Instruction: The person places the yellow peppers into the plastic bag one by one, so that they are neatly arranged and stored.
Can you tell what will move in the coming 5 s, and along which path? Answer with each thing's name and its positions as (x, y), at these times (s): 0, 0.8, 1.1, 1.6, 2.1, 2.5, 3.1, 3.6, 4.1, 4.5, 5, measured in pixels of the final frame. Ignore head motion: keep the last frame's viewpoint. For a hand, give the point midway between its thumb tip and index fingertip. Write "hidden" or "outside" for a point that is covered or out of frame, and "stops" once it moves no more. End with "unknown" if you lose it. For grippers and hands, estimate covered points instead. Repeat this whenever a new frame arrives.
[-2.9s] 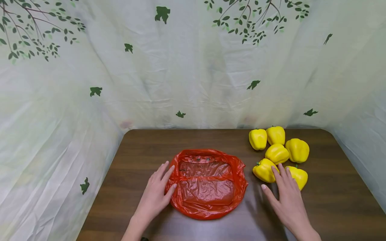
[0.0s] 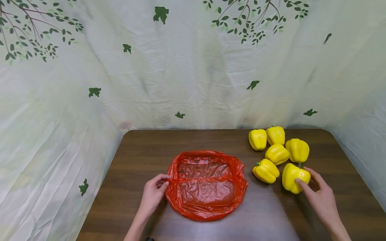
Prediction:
yellow bell pepper: (296, 178) (280, 171) (272, 170) (257, 170) (245, 169) (236, 167) (221, 165) (212, 165) (203, 166) (199, 164) (194, 165)
right hand: (295, 172) (280, 165) (271, 165) (255, 165) (242, 164) (233, 161) (219, 159) (208, 159) (198, 160) (192, 159) (187, 160)

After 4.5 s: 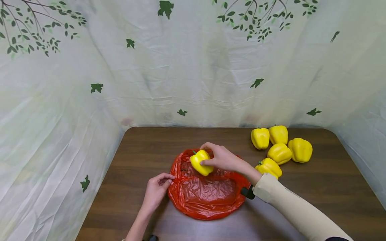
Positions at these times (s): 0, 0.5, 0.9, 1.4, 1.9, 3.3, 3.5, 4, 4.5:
yellow bell pepper: (201, 163) (196, 163) (195, 165) (193, 164) stops
right hand: (195, 157) (189, 158) (189, 159) (189, 157) (188, 157) (211, 163) (216, 165) (232, 167) (248, 169)

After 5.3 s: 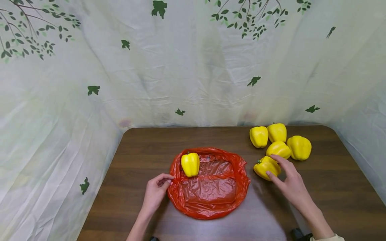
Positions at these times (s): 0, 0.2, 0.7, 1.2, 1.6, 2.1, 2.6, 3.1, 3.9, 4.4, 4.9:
yellow bell pepper: (267, 168) (267, 168) (266, 168) (266, 169) (267, 170) (266, 170) (265, 171) (262, 165) (245, 157) (234, 158) (225, 158)
right hand: (263, 164) (262, 164) (261, 164) (260, 164) (260, 165) (259, 166) (258, 168) (258, 162) (239, 155) (228, 154) (219, 155)

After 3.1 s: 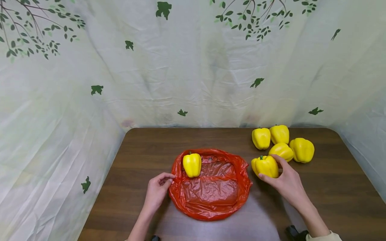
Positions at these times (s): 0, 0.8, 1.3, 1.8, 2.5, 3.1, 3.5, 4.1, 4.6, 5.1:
yellow bell pepper: (265, 167) (247, 159) (237, 159) (227, 159) (217, 160) (211, 161) (211, 162) (209, 163) stops
right hand: (260, 164) (242, 157) (231, 156) (221, 156) (211, 157) (206, 157) (205, 157) (203, 157) (205, 156) (211, 156)

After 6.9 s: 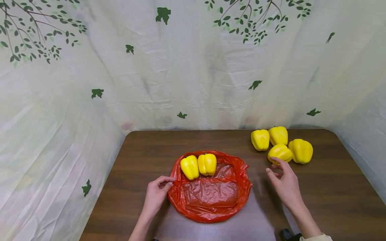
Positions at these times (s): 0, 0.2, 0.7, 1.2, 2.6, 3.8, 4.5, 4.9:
yellow bell pepper: (280, 154) (280, 154) (280, 154) (280, 155) (278, 155) (274, 159) (262, 156) (254, 157)
right hand: (263, 163) (271, 162) (279, 157) (278, 151) (276, 150) (273, 155) (261, 152) (253, 153)

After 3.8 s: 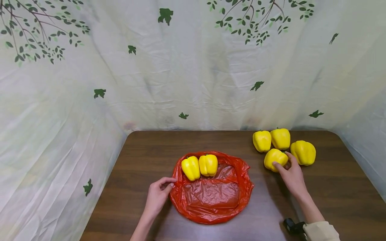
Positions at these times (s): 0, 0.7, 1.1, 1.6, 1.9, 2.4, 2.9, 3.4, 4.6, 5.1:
yellow bell pepper: (276, 160) (264, 157) (256, 158) (246, 162) (241, 163) (233, 165) (228, 168) stops
right hand: (275, 156) (262, 153) (255, 154) (243, 158) (237, 160) (228, 162) (223, 165) stops

